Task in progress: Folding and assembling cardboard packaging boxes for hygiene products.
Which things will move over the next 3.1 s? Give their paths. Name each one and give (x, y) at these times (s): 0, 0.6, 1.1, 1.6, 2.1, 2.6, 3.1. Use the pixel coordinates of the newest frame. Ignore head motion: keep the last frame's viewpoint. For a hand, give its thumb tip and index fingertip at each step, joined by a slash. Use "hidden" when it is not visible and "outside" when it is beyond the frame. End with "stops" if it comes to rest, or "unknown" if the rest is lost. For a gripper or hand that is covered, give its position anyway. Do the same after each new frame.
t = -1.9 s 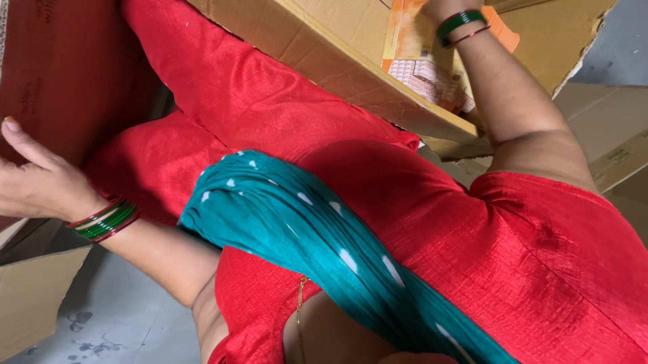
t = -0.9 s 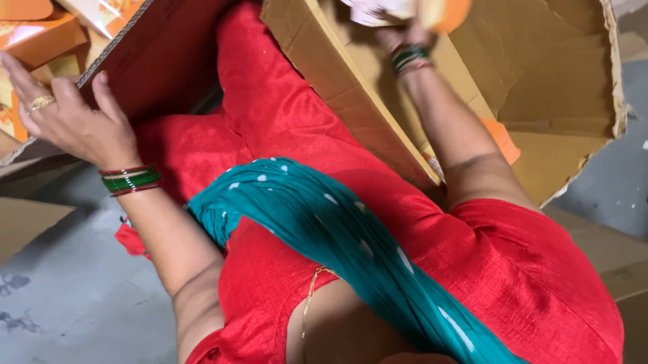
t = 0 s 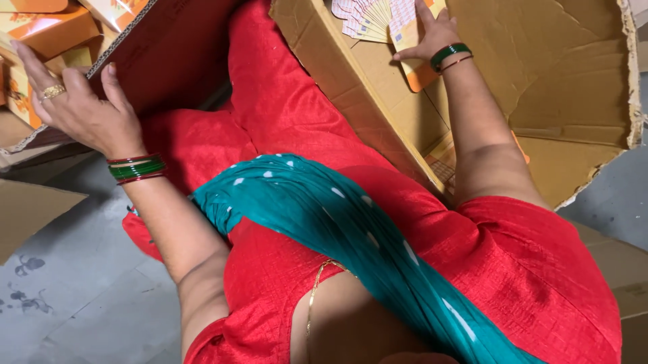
orange and yellow product carton: (413, 42) outside (234, 141) (236, 152) (246, 161) (247, 172) (249, 172)
left hand: (110, 81)/(94, 87) (179, 110)/(93, 90) (225, 155)/(162, 130) (208, 145)/(138, 117) (224, 156)/(166, 142) (232, 150)/(159, 116) (245, 157)/(180, 133)
right hand: (399, 65)/outside outside (271, 115)/(275, 112) (247, 112)/(230, 63) (253, 115)/(231, 81) (253, 124)/(241, 123) (252, 118)/(249, 114)

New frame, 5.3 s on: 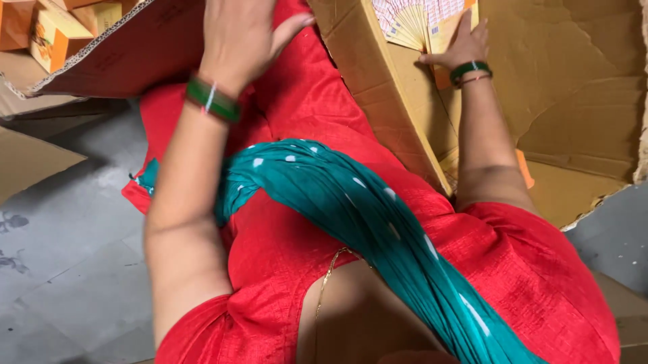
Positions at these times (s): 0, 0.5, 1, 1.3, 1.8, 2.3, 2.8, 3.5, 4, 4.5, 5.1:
orange and yellow product carton: (448, 35) (460, 37) (444, 23) (330, 57) (291, 133) (298, 137) (292, 163) (304, 159) hidden hidden hidden
right hand: (421, 59)/(470, 4) (430, 65)/(469, 32) (432, 22)/outside (331, 81)/outside (303, 100)/(305, 101) (317, 78)/(312, 28) (303, 124)/(299, 121) (322, 130)/(316, 117) (360, 72)/(368, 45) (410, 36)/(440, 10) (414, 69)/(453, 25)

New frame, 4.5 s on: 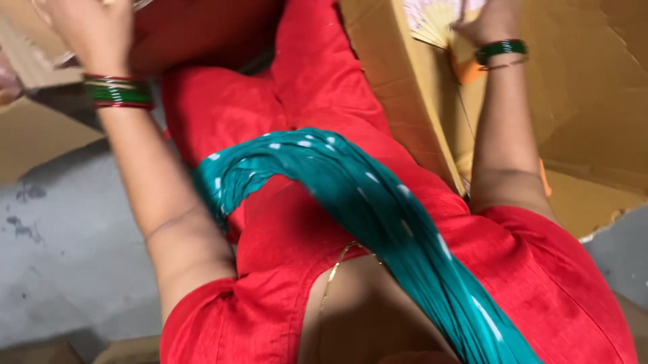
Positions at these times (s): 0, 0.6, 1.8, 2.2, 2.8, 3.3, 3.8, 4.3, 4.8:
orange and yellow product carton: (468, 40) (474, 47) (306, 92) (308, 114) (308, 118) hidden hidden hidden hidden
left hand: outside outside (309, 103)/(281, 68) (299, 97)/(248, 41) (300, 99)/(281, 66) (155, 42)/(123, 37) (123, 18)/outside (211, 43)/(176, 8) (251, 57)/(229, 21)
right hand: (450, 29)/(483, 4) (448, 63)/(493, 21) (324, 77)/(327, 66) (326, 73)/(332, 61) (328, 85)/(324, 71) outside (427, 75)/(466, 16) (450, 71)/(496, 25) (443, 84)/(483, 40)

